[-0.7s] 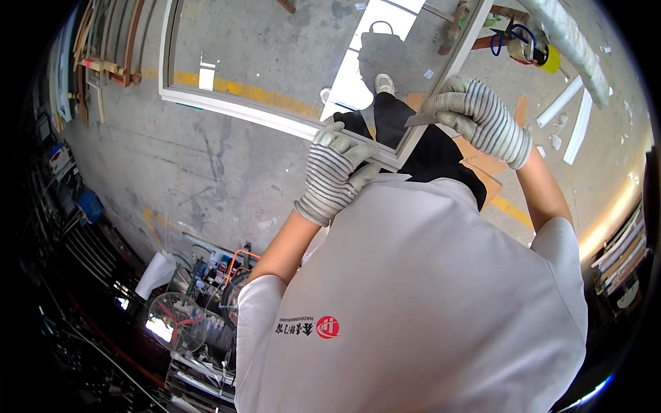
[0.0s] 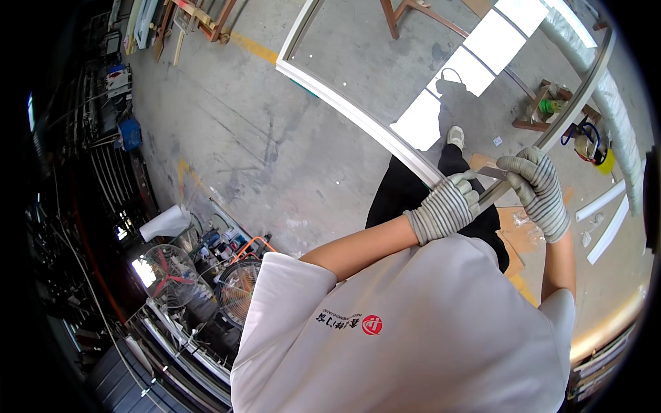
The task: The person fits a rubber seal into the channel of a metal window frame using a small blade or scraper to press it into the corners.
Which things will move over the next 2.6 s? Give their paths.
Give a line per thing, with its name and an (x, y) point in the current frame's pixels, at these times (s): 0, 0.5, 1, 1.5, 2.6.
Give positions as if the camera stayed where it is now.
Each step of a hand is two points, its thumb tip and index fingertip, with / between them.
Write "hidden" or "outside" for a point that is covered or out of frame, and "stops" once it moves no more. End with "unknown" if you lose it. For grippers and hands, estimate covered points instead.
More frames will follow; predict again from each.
small metal scraper blade: (493, 172) (408, 118) (329, 49) (316, 65) (417, 9)
left hand: (470, 209)/(465, 210) (349, 168)/(348, 162) (286, 135)/(276, 107) (296, 71)/(299, 62) (246, 13)/(252, 8)
right hand: (511, 175)/(503, 162) (422, 123)/(419, 119) (343, 54)/(340, 46) (329, 74)/(326, 68) (406, 4)/(416, 16)

